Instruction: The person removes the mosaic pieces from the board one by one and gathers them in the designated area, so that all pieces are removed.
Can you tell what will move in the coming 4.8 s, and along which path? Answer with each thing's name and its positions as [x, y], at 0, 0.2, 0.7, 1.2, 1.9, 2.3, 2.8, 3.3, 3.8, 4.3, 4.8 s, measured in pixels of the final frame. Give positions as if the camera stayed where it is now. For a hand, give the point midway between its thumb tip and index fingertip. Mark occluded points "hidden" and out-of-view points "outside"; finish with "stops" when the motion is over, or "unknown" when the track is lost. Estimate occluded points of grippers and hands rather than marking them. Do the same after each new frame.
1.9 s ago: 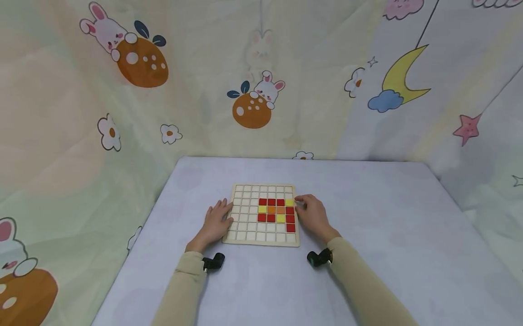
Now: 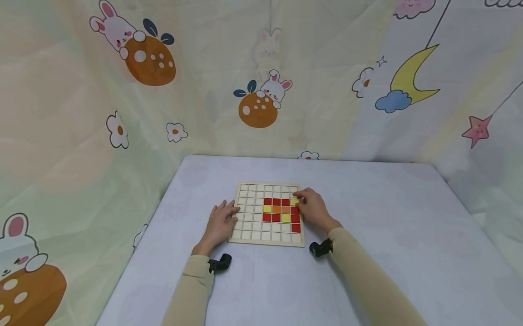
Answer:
yellow square mosaic tile: [294, 202] [294, 202] [294, 202] [298, 200] [312, 200] [312, 199] [308, 199] stops
right hand: [297, 201] [296, 201] [296, 202] [300, 200] [316, 200] [316, 199] [313, 199] [313, 200] [314, 202] [307, 206] [298, 210]

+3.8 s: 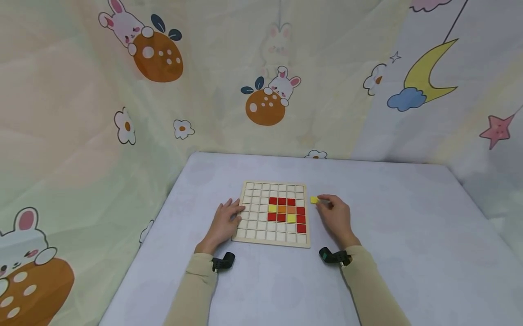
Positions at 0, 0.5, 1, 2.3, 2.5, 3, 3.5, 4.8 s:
red square mosaic tile: [301, 211] [301, 211] [301, 211] [300, 209] [300, 210] [307, 206] [311, 205] [328, 202]
right hand: [321, 202] [314, 206] [304, 210] [302, 210] [302, 209] [308, 207] [314, 205] [330, 202]

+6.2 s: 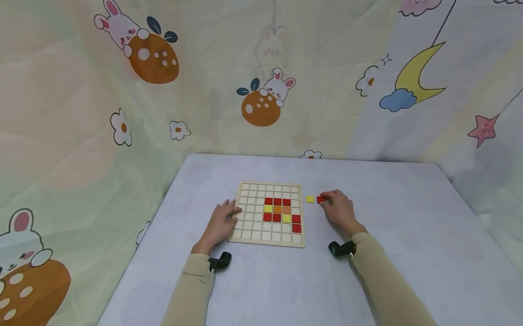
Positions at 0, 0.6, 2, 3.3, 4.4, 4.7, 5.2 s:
red square mosaic tile: [297, 219] [297, 219] [297, 219] [296, 219] [298, 216] [301, 215] [309, 213]
right hand: [324, 200] [327, 201] [303, 217] [298, 219] [298, 217] [302, 216] [310, 213]

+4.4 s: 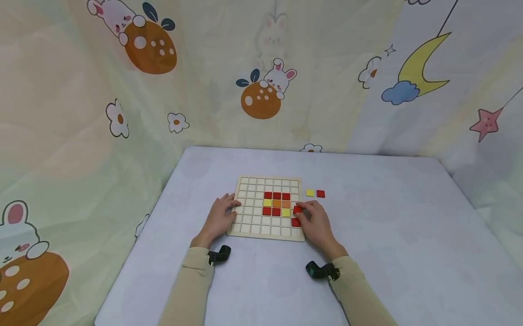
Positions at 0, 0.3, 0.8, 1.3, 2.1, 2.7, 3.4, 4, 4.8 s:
red square mosaic tile: [297, 209] [301, 208] [309, 206] [323, 202] [333, 197] stops
right hand: [298, 211] [301, 209] [310, 207] [325, 202] [336, 197] [337, 195] [337, 195] [336, 196] [303, 210]

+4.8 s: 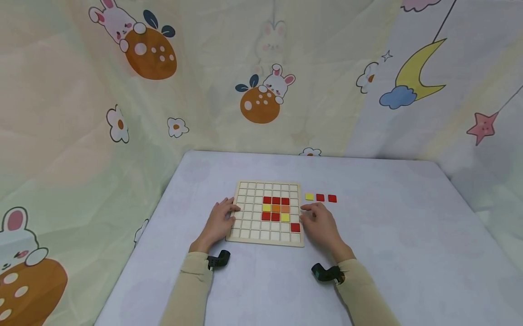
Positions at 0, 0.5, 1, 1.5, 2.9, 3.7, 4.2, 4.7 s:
red square mosaic tile: [295, 227] [295, 227] [295, 227] [295, 227] [311, 217] [313, 211] [311, 208] [310, 207]
right hand: [303, 214] [297, 224] [297, 230] [297, 230] [312, 218] [315, 211] [313, 208] [313, 208]

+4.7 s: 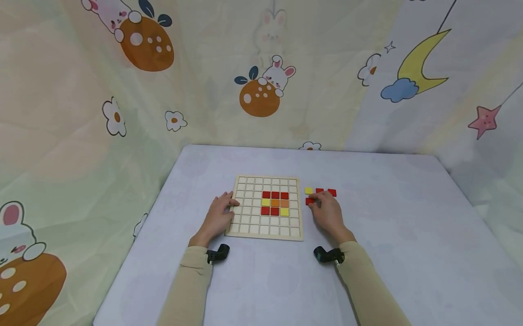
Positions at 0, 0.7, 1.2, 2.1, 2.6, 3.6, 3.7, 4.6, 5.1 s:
yellow square mosaic tile: [284, 212] [284, 212] [284, 212] [284, 212] [284, 211] [284, 212] [284, 211] [303, 204] [314, 201]
right hand: [312, 202] [313, 201] [302, 207] [286, 214] [287, 214] [286, 213] [286, 212] [306, 205] [318, 201]

